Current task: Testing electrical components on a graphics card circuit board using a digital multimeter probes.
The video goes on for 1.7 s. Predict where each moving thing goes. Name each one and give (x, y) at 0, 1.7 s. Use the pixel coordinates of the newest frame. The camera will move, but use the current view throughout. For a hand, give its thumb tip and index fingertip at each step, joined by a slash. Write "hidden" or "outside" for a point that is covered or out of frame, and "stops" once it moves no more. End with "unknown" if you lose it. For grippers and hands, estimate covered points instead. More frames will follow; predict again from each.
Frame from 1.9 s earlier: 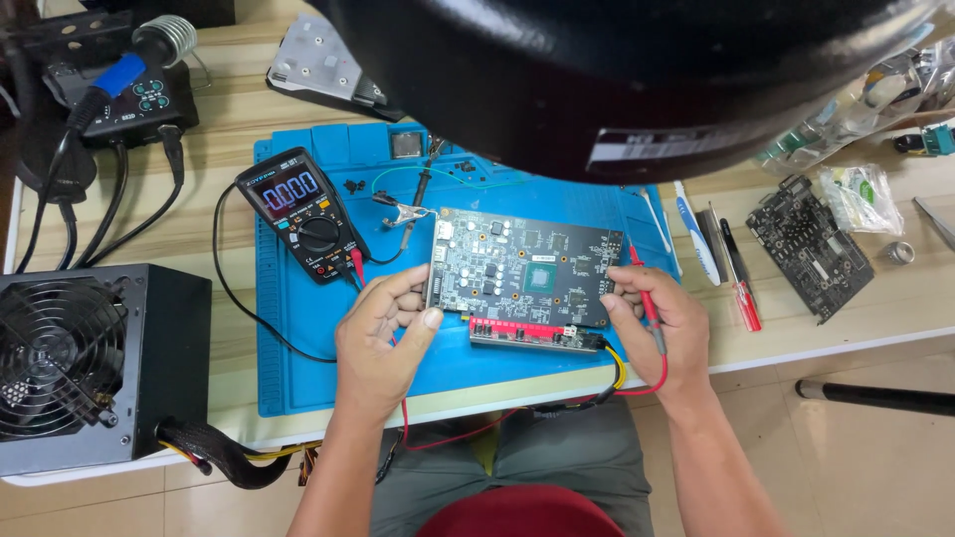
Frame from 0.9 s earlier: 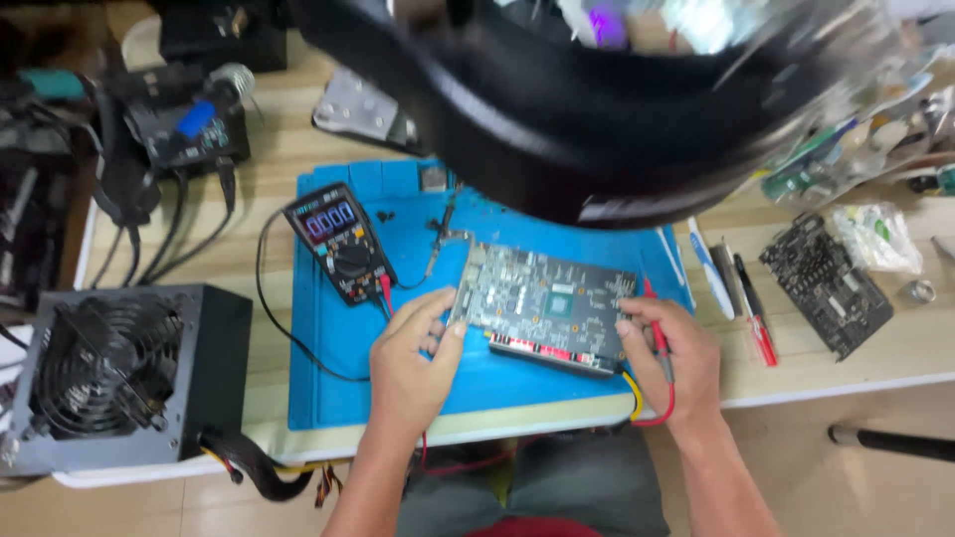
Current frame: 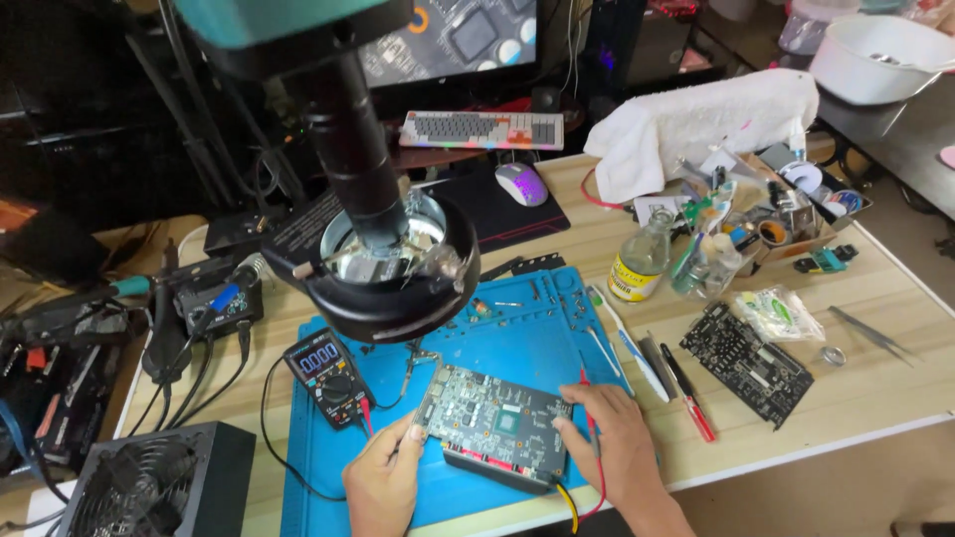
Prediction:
red multimeter probe: (588, 406) (505, 356)
right hand: (561, 421)/(563, 393) (497, 373)/(495, 375)

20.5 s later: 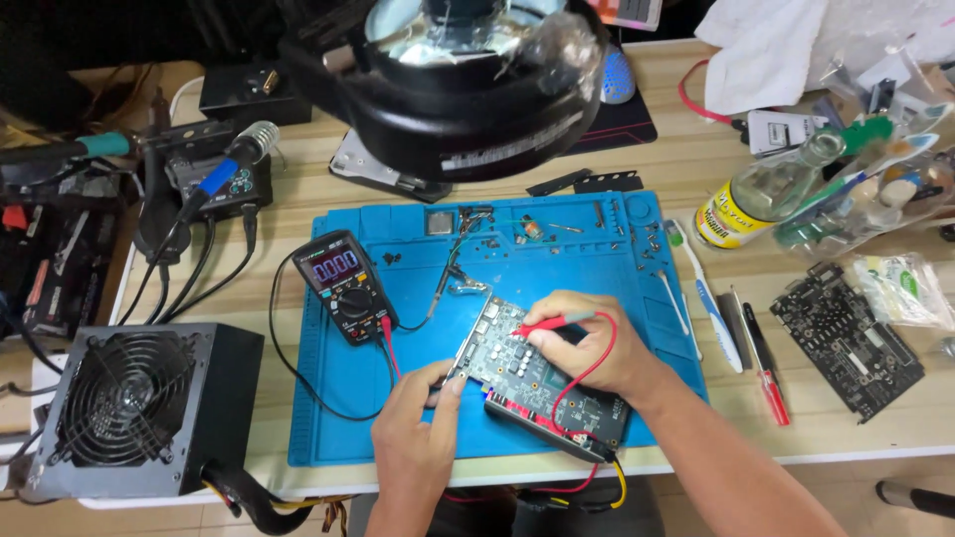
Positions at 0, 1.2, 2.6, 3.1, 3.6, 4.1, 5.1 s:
right hand: (531, 333)/(529, 327) (526, 342)/(526, 342) stops

